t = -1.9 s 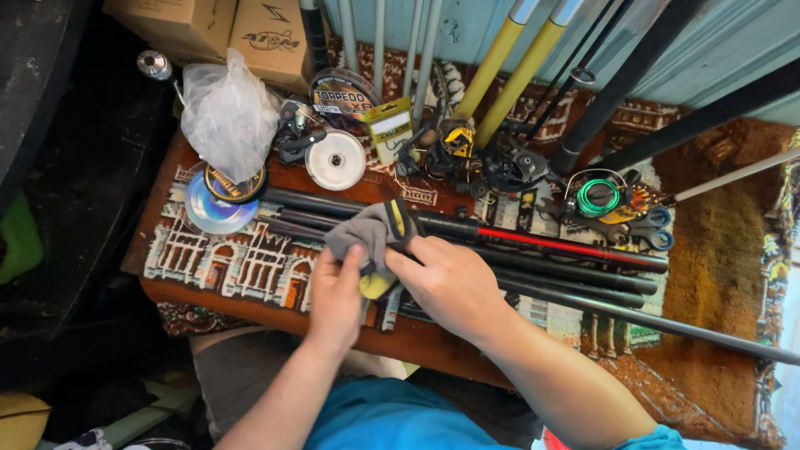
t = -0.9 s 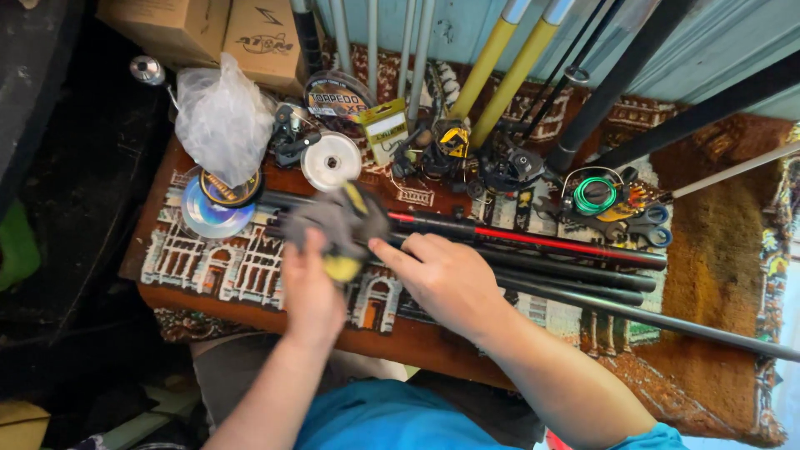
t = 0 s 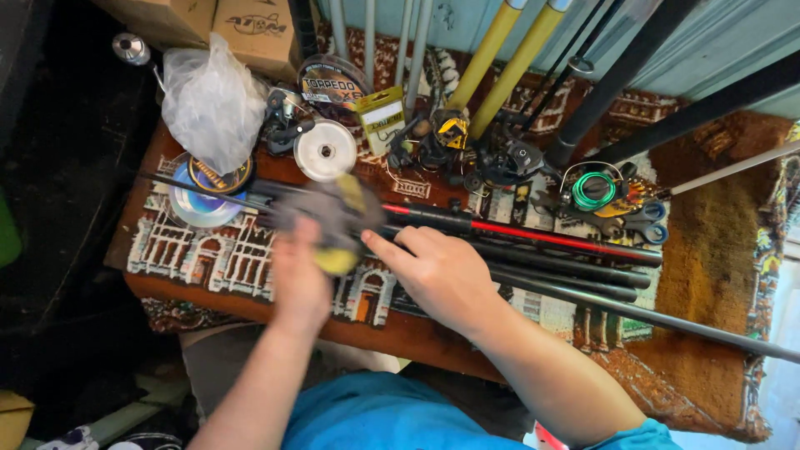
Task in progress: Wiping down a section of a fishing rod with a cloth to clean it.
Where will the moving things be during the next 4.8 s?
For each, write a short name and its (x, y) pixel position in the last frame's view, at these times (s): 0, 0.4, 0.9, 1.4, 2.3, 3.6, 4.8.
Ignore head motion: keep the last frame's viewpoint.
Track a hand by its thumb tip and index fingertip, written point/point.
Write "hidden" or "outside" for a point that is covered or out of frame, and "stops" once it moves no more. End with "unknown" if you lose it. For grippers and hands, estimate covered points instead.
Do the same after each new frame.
grey and yellow cloth: (329, 220) (352, 231) (339, 226) (357, 234) (364, 239) (357, 230) (379, 245)
long dark fishing rod section: (525, 283) (523, 287) (522, 285) (517, 286) (530, 290) (539, 289) (561, 298)
left hand: (299, 211)/(304, 214) (329, 232)/(324, 225) (314, 223)/(312, 220) (336, 240)/(337, 234) (343, 240)/(348, 234) (351, 242)/(339, 218) (375, 285)/(378, 234)
right hand: (389, 254)/(365, 235) (386, 261)/(367, 245) (390, 258)/(365, 241) (387, 263)/(368, 251) (384, 263)/(370, 253) (393, 257)/(372, 246) (405, 253)/(376, 235)

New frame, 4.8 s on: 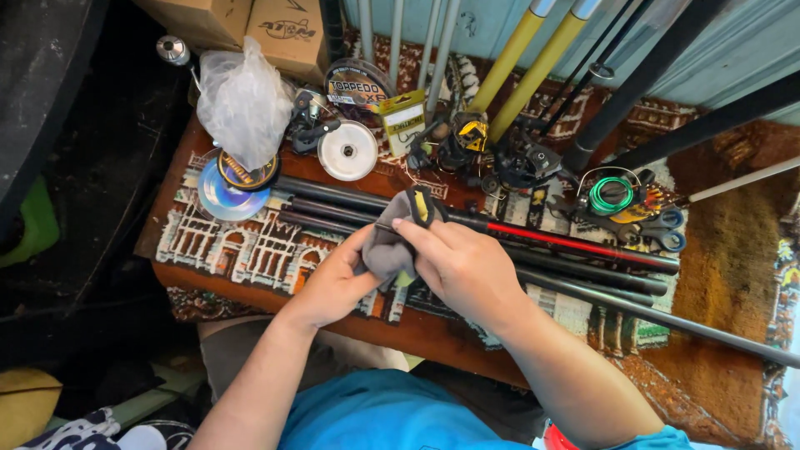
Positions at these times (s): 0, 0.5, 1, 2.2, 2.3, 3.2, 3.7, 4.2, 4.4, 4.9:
grey and yellow cloth: (398, 238) (393, 231) (378, 232) (355, 225) (335, 215) (367, 224) (366, 224) (342, 209) (341, 210) (325, 204)
long dark fishing rod section: (581, 294) (586, 294) (564, 293) (539, 285) (538, 288) (546, 286) (539, 283) (538, 277) (541, 279) (542, 282)
left hand: (393, 276)/(397, 227) (386, 245)/(389, 239) (374, 238)/(371, 227) (336, 223)/(333, 210) (311, 207)/(305, 192) (354, 221)/(353, 215) (345, 225)/(354, 219) (313, 207)/(321, 200) (316, 208)/(317, 201) (295, 204)/(298, 189)
right hand: (425, 244)/(398, 225) (416, 247)/(397, 236) (408, 255)/(396, 247) (404, 251)/(395, 242) (407, 249)/(392, 237) (406, 251)/(398, 238) (407, 252)/(388, 237) (415, 248)/(392, 230) stops

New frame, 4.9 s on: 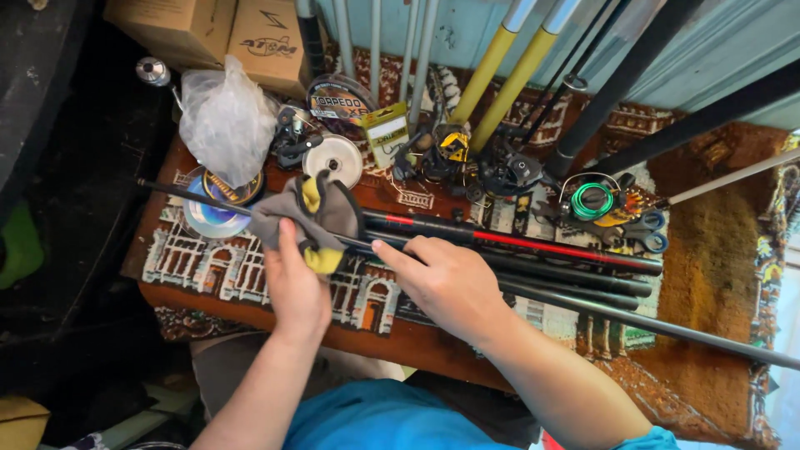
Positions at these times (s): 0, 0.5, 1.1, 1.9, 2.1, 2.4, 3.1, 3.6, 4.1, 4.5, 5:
grey and yellow cloth: (310, 219) (305, 220) (352, 240) (336, 232) (318, 228) (315, 227) (330, 233) (360, 239) (331, 225) (368, 240) (370, 245)
long dark fishing rod section: (525, 292) (520, 292) (539, 301) (537, 299) (536, 298) (526, 295) stops
left hand: (279, 220)/(283, 204) (273, 219)/(275, 206) (337, 239)/(331, 229) (316, 235)/(311, 224) (286, 222)/(299, 228) (288, 223)/(293, 216) (309, 217)/(318, 234) (347, 240)/(345, 230) (305, 225)/(308, 210) (355, 244)/(357, 233) (357, 246)/(362, 236)

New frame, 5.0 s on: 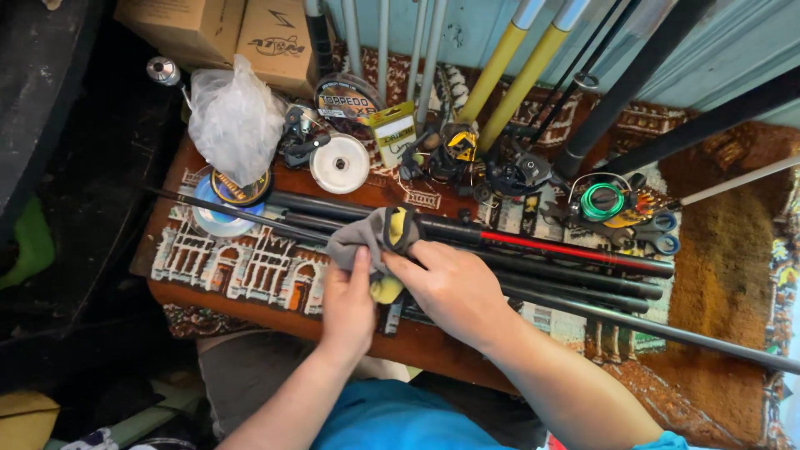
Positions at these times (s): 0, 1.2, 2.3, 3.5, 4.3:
grey and yellow cloth: (374, 246) (377, 250) (396, 271) (390, 269) (405, 268)
long dark fishing rod section: (525, 296) (556, 303) (585, 326) (598, 355) (587, 334)
left hand: (360, 247)/(366, 237) (359, 253)/(362, 239) (385, 270)/(404, 279) (387, 288)/(398, 276) (390, 296)/(387, 238)
right hand: (400, 267)/(381, 252) (410, 274)/(388, 258) (428, 281)/(402, 266) (413, 285)/(410, 289) (437, 279)/(414, 260)

